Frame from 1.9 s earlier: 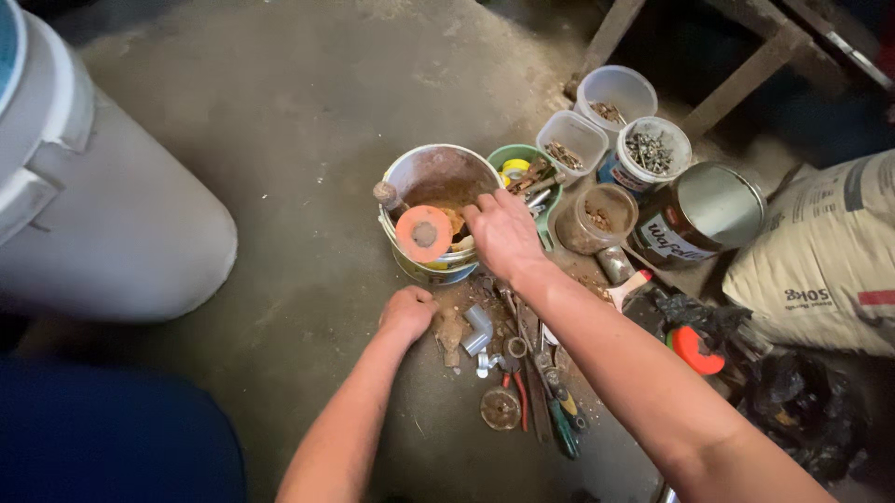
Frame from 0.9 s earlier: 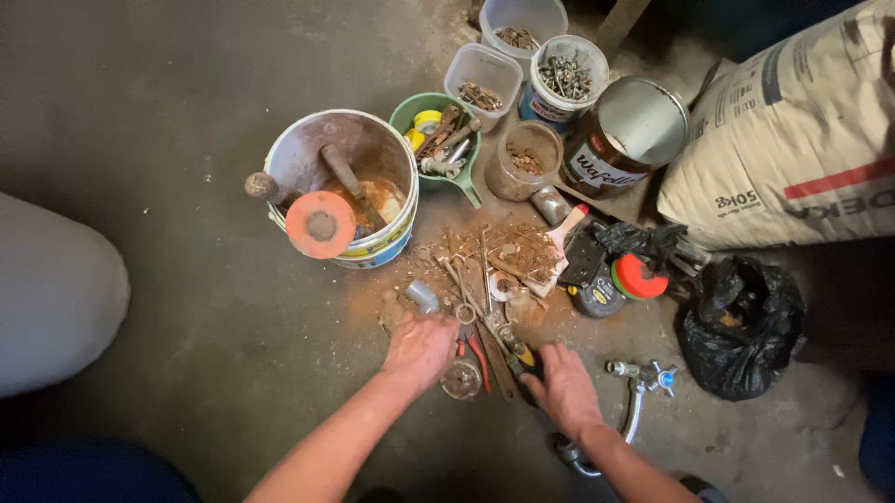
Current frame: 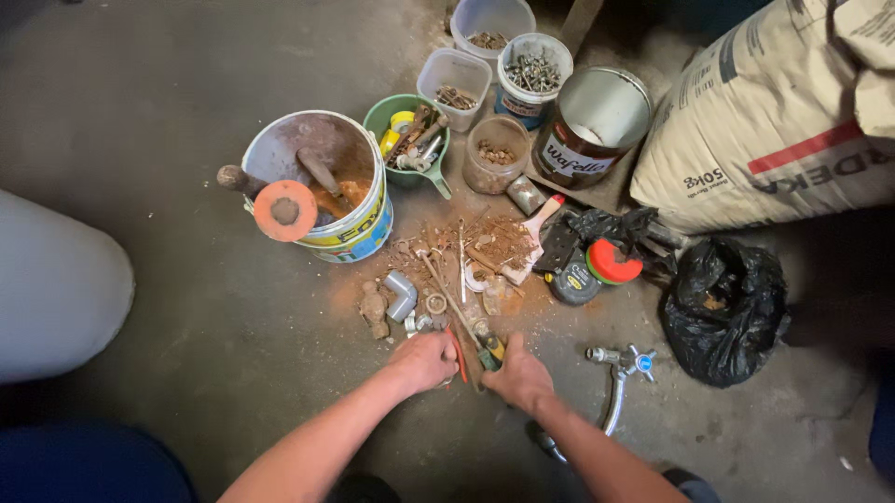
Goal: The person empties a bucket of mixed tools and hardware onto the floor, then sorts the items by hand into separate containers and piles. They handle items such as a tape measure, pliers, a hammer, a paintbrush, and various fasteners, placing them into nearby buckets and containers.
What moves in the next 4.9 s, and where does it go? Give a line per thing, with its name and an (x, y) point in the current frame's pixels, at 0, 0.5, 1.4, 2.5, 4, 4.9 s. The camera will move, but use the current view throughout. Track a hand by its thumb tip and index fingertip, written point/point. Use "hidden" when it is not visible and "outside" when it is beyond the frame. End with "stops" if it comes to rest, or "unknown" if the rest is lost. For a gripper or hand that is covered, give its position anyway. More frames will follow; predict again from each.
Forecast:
long green-handled screwdriver: (480, 349) (491, 355) (478, 280) (448, 314) (259, 167) (246, 125)
putty knife with black and yellow handle: (489, 340) (512, 359) (501, 269) (515, 252) (330, 171) (309, 195)
left hand: (454, 370)/(446, 361) (461, 363)/(452, 357) (481, 298)/(490, 306) (456, 304)/(462, 303) (254, 189)/(240, 164) (238, 127)/(233, 96)
right hand: (487, 374)/(511, 344) (505, 380)/(502, 361) (488, 320)/(504, 287) (559, 320)/(537, 269) (348, 185)/(350, 156) (402, 242)/(396, 218)

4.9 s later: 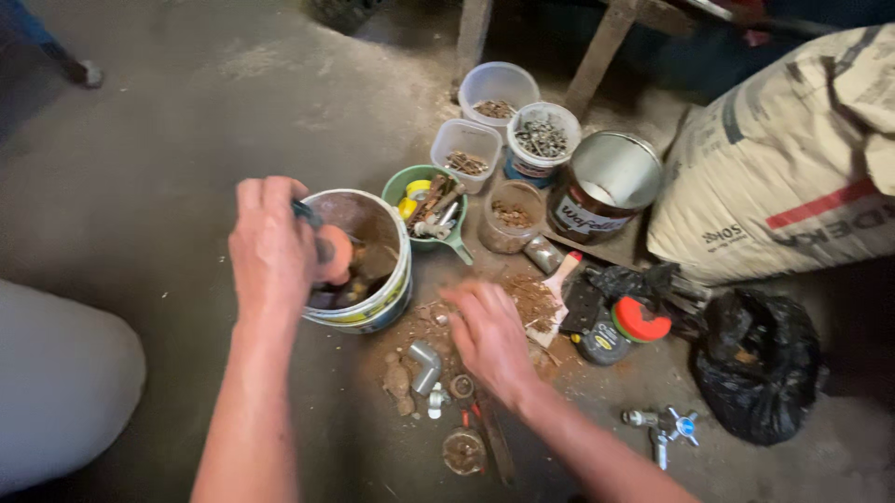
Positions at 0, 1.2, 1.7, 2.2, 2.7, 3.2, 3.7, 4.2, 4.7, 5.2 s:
long green-handled screwdriver: (308, 217) (290, 266) stops
chrome gooseneck faucet: (660, 440) (670, 463) (637, 442) (589, 368) (526, 350) (322, 281) (336, 288) (351, 286) (374, 240) (374, 240)
left hand: (298, 218)/(296, 191) (474, 245)/(474, 217) (577, 432)/(572, 415) (545, 369)/(512, 309) (480, 320)/(472, 325) (248, 262)/(268, 273) (272, 277)/(291, 290) (322, 273)/(332, 277) (422, 297)/(434, 315) (443, 311)/(454, 326)
right hand: (453, 317)/(446, 294) (646, 418)/(658, 384) (627, 402)/(618, 397) (625, 316)/(609, 306) (600, 311)/(570, 304) (577, 333)/(557, 327) (577, 340)/(559, 335) (596, 336)/(579, 327) (608, 330)/(597, 321) (596, 305)/(588, 297)

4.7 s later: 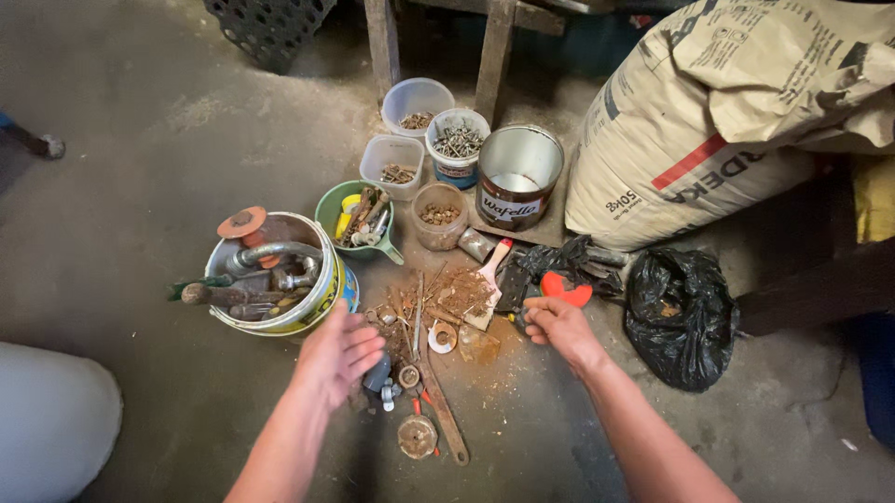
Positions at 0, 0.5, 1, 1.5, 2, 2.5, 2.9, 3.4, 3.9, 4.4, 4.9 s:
paintbrush with red-tipped handle: (482, 284) (482, 284) (473, 285) (472, 289) (508, 306) (554, 364) (547, 365) (515, 360) (540, 355) (539, 336) (480, 306)
left hand: (339, 300)/(361, 317) (365, 312)/(381, 325) (390, 320)/(398, 327) (394, 317)/(400, 321) (398, 316)/(402, 318) (399, 318)/(402, 321) (400, 318)/(404, 320) (388, 318)/(393, 321) (373, 326)/(381, 332) (393, 304)/(406, 314) (384, 284)/(403, 303)
right hand: (534, 311)/(526, 304) (516, 288)/(510, 282) (487, 283)/(487, 271) (496, 277)/(489, 270) (544, 318)/(541, 300) (581, 381)/(591, 378) (569, 385)/(585, 381) (554, 372)/(554, 358) (581, 370)/(587, 362) (569, 367)/(571, 348) (487, 348)/(499, 336)

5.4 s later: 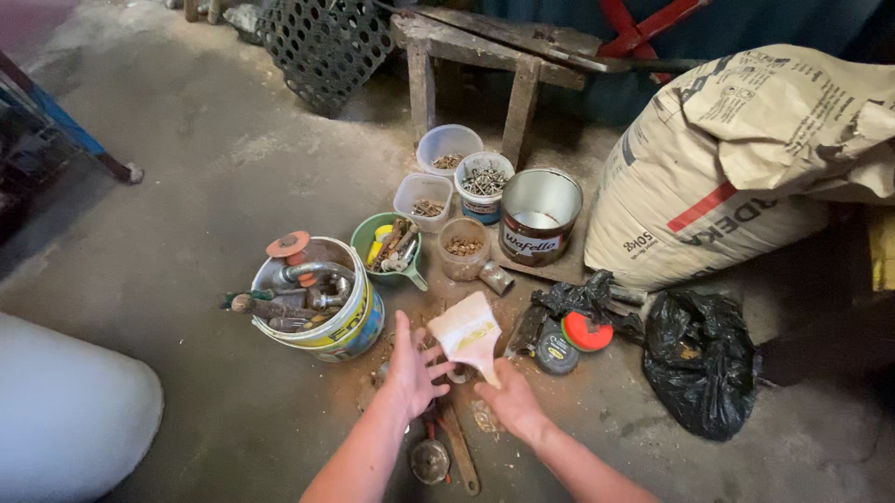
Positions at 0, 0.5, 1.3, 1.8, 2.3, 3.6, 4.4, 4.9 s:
paintbrush with red-tipped handle: (470, 337) (476, 327) (416, 331) (421, 263) (354, 247) (334, 246) stops
left hand: (397, 314)/(419, 329) (427, 322)/(438, 339) (427, 344)/(431, 349) (412, 329)/(426, 334) (386, 339)/(400, 345) (452, 293)/(462, 298) (493, 349)/(500, 352) (446, 379)/(449, 377)
right hand: (479, 380)/(484, 366) (474, 371)/(475, 377) (426, 397)/(433, 362) (454, 301)/(454, 283) (373, 246)/(380, 236) (542, 302)/(541, 289) (534, 355)/(513, 336) (533, 349)/(519, 335)

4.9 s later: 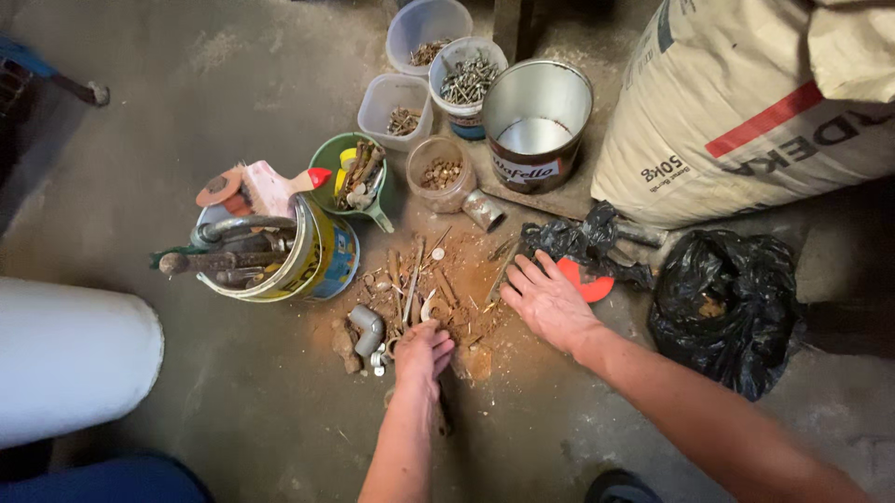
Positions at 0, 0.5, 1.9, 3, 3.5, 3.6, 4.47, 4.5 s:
white roll of thread seal tape: (432, 307) (432, 307) (462, 309) (548, 366) (508, 306) (510, 302) (489, 188) (486, 188)
left hand: (432, 326)/(436, 322) (440, 353)/(423, 321) (450, 320)/(454, 314) (491, 341)/(485, 329) (499, 331)/(500, 316) (494, 327)/(493, 310) (478, 205)/(483, 200) (477, 205)/(482, 199)
right hand: (523, 305)/(508, 286) (510, 359)/(498, 349) (485, 311)/(478, 297) (556, 372)/(548, 354) (507, 313)/(508, 293) (509, 304)/(508, 286) (488, 191)/(484, 180) (486, 191)/(483, 180)

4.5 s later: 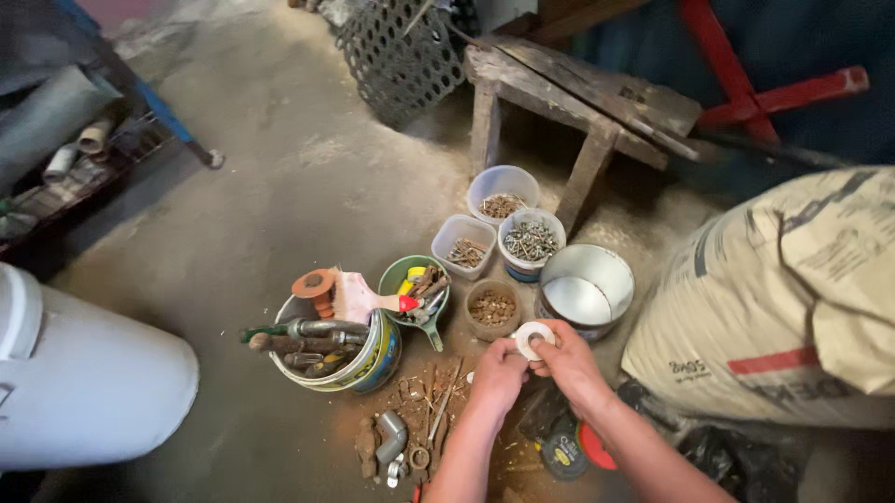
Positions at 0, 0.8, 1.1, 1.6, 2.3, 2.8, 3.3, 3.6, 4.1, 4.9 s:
white roll of thread seal tape: (533, 340) (486, 308) (464, 309) (415, 307) hidden hidden hidden hidden hidden (409, 308)
left hand: (523, 353)/(527, 346) (451, 314)/(443, 304) (430, 291)/(431, 285) (370, 259)/(373, 250) (382, 259)/(386, 253) (380, 258)/(384, 253) (381, 261)/(385, 254) (379, 261)/(383, 254) (379, 259)/(382, 253) (408, 273)/(403, 269)
right hand: (532, 341)/(529, 329) (483, 310)/(493, 299) (457, 309)/(465, 299) (417, 296)/(421, 277) (396, 297)/(394, 289) (397, 311)/(394, 303) (403, 296)/(404, 292) (402, 294)/(406, 292) (401, 297)/(408, 301) (419, 278)/(414, 274)

